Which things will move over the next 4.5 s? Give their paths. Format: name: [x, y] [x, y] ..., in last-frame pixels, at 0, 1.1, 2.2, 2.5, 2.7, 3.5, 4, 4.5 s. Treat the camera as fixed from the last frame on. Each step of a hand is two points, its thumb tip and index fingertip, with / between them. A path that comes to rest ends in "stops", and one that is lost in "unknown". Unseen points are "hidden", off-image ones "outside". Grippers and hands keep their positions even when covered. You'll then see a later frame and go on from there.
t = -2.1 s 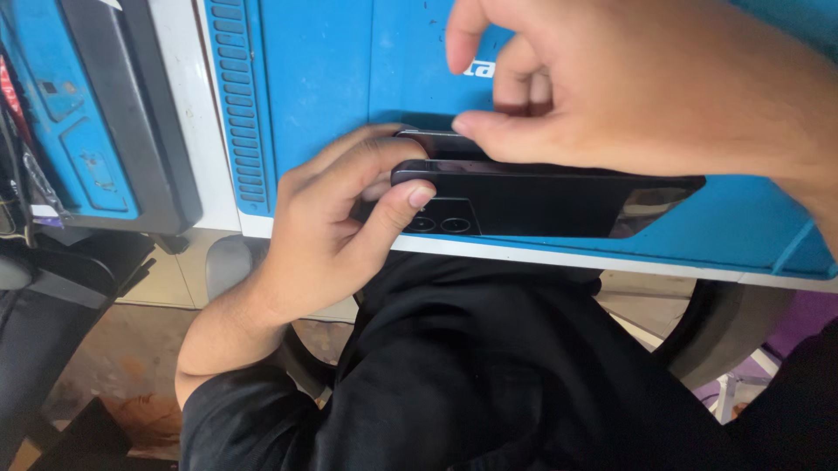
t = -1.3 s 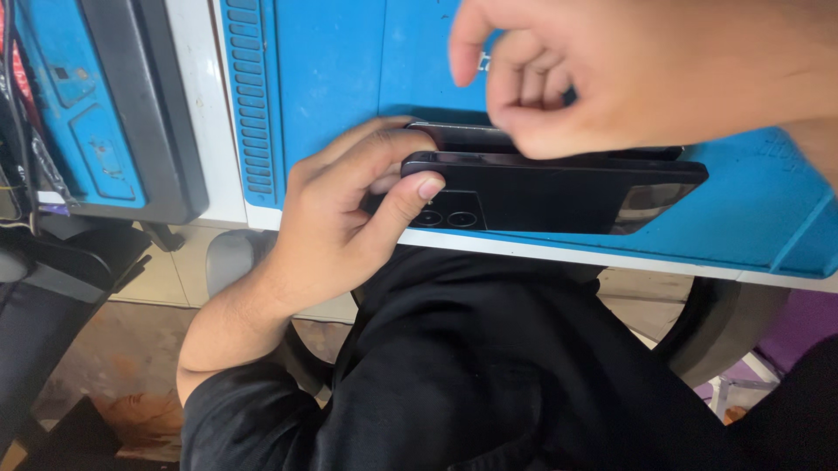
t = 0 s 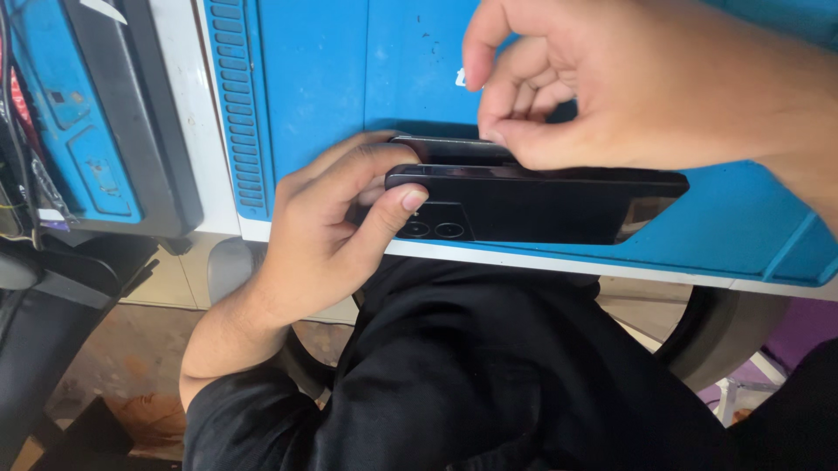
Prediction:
right hand: [517, 136]/[495, 88] [530, 138]/[493, 94] [529, 145]/[539, 139] [531, 139]/[548, 136] [557, 117]/[601, 120] [533, 147]/[515, 137] [539, 149]/[510, 138] [548, 149]/[518, 137]

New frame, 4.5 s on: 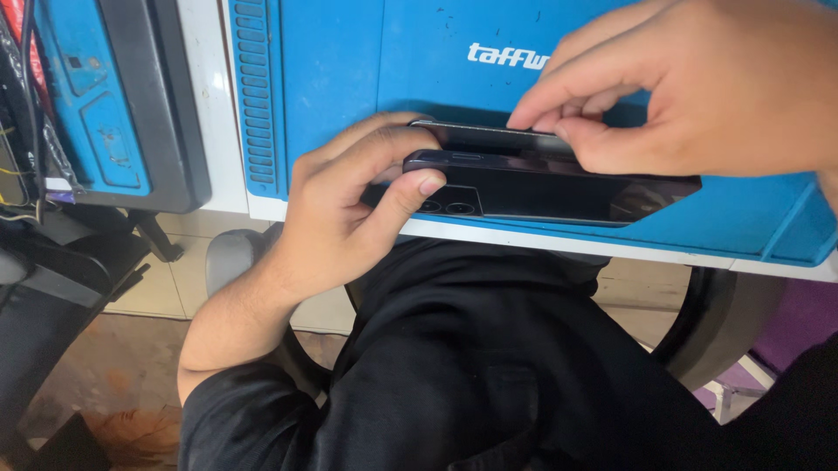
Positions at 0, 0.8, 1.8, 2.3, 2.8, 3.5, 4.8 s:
right hand: [558, 131]/[528, 120] [543, 132]/[557, 120] [549, 145]/[534, 129] [542, 128]/[524, 121] [548, 134]/[528, 122] [552, 135]/[517, 115] [539, 136]/[517, 103]

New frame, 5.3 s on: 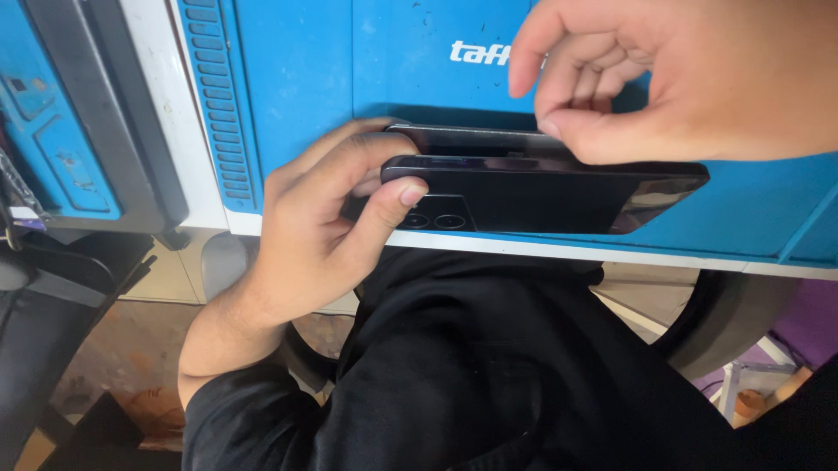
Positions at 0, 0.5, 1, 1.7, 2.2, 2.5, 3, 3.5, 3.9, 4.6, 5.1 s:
right hand: [555, 126]/[532, 89] [538, 128]/[522, 85] [578, 93]/[547, 78] [548, 127]/[568, 124] [555, 101]/[563, 109] [546, 129]/[530, 119] [553, 132]/[531, 124] [546, 133]/[532, 119] [553, 125]/[529, 118] [563, 134]/[537, 124] [556, 159]/[540, 134]

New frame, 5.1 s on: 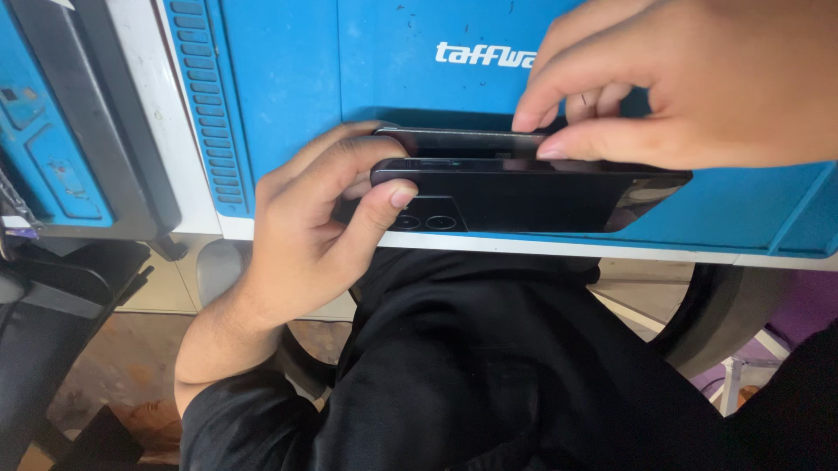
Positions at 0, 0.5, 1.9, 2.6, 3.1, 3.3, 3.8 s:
right hand: [543, 157]/[527, 133] [560, 84]/[591, 89] [549, 132]/[524, 124] [545, 130]/[517, 116] [587, 105]/[548, 99] [571, 151]/[544, 134] [527, 85]/[531, 73]

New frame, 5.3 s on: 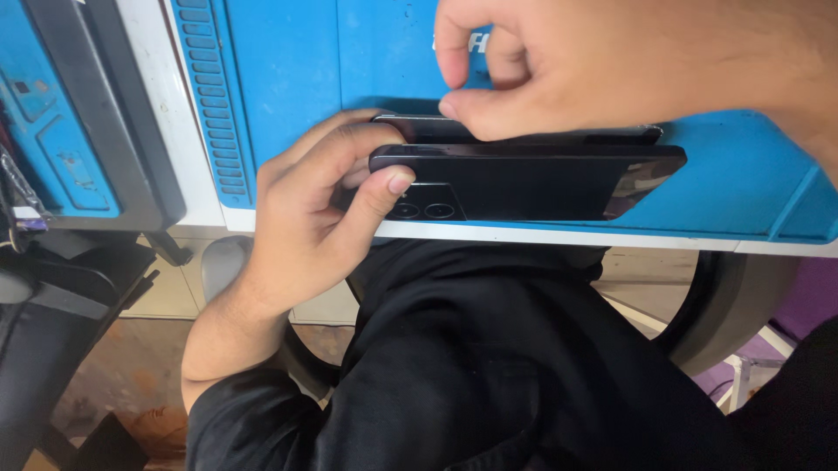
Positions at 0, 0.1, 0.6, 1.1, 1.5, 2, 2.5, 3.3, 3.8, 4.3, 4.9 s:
left hand: [408, 171]/[401, 137] [408, 172]/[400, 137] [408, 173]/[400, 140] [408, 172]/[400, 139] [410, 175]/[402, 139] [409, 173]/[401, 140] [409, 169]/[398, 141] [404, 174]/[388, 153] [403, 171]/[391, 147] stops
right hand: [488, 116]/[502, 87] [485, 119]/[491, 89] [449, 113]/[445, 91] [451, 120]/[419, 101] [533, 117]/[513, 92] [571, 114]/[545, 86] [579, 83]/[548, 75] [543, 132]/[523, 119] [555, 132]/[534, 119] [544, 131]/[524, 118] [557, 138]/[538, 126]

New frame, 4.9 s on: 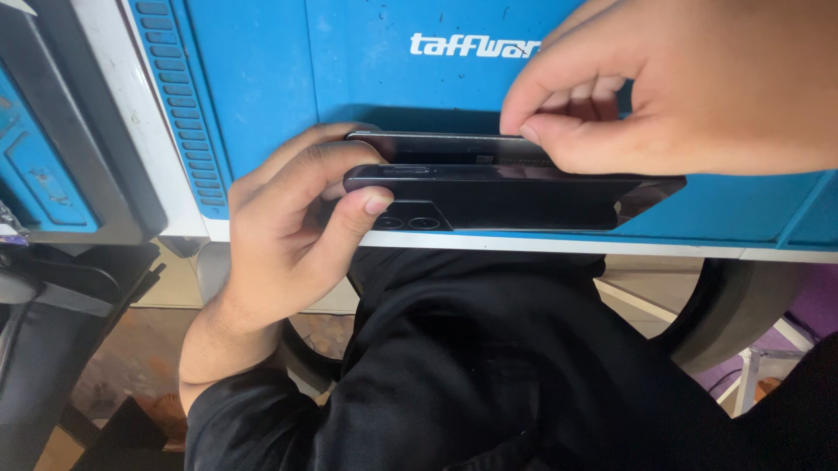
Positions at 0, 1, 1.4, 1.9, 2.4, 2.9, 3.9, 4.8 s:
left hand: [389, 188]/[379, 158] [385, 197]/[377, 169] [383, 188]/[372, 159] [381, 195]/[374, 164] [381, 190]/[370, 161] [381, 196]/[374, 168] [378, 197]/[367, 172] [375, 183]/[365, 163]
right hand: [552, 140]/[533, 126] [583, 116]/[603, 93] [546, 138]/[536, 119] [562, 149]/[547, 133] [567, 141]/[537, 127] [622, 43]/[631, 40] unknown

